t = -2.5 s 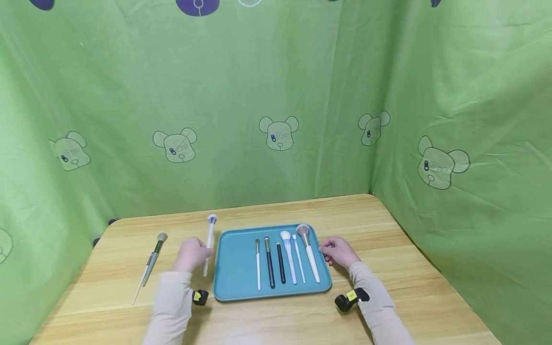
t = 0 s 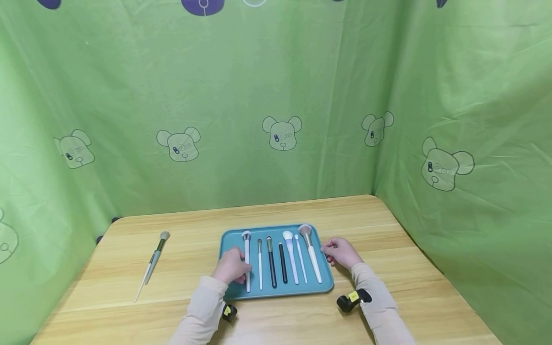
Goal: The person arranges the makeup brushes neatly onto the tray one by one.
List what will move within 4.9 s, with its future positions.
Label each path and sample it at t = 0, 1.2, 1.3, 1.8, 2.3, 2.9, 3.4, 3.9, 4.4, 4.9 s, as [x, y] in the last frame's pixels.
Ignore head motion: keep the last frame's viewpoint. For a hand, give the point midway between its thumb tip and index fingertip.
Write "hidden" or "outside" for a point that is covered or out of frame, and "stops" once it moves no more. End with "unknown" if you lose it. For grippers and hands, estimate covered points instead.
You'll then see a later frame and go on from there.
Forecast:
green makeup brush: [155, 257] [155, 257] [155, 257] [155, 257] [156, 256] [159, 257] [163, 257] [175, 252] [200, 242] [224, 249]
left hand: [261, 262] [204, 235] [197, 234] [176, 241] [171, 254] [174, 255] [179, 259] [190, 254] [214, 247] [238, 253]

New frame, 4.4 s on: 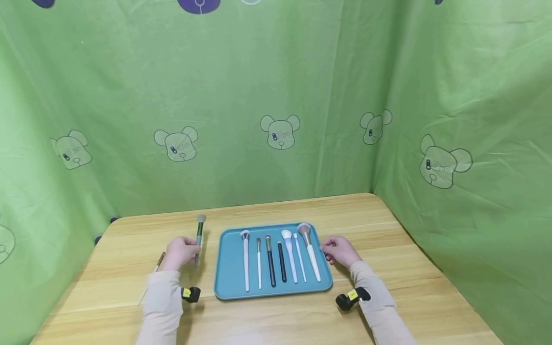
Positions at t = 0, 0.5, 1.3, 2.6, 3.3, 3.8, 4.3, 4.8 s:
green makeup brush: [198, 241] [223, 249] [234, 258] stops
left hand: [213, 247] [237, 252] [248, 263] [251, 265] [229, 247] [204, 239] [173, 244] [167, 260]

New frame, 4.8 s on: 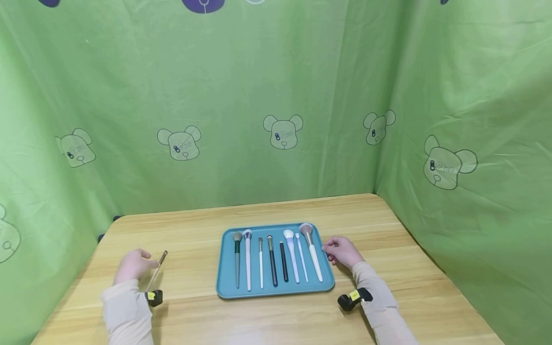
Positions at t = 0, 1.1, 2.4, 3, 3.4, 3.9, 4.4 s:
thin cream-handled makeup brush: [154, 276] [154, 277] [201, 251] [222, 258] [226, 262] stops
left hand: [170, 259] [173, 272] [217, 248] [238, 253] [242, 257] stops

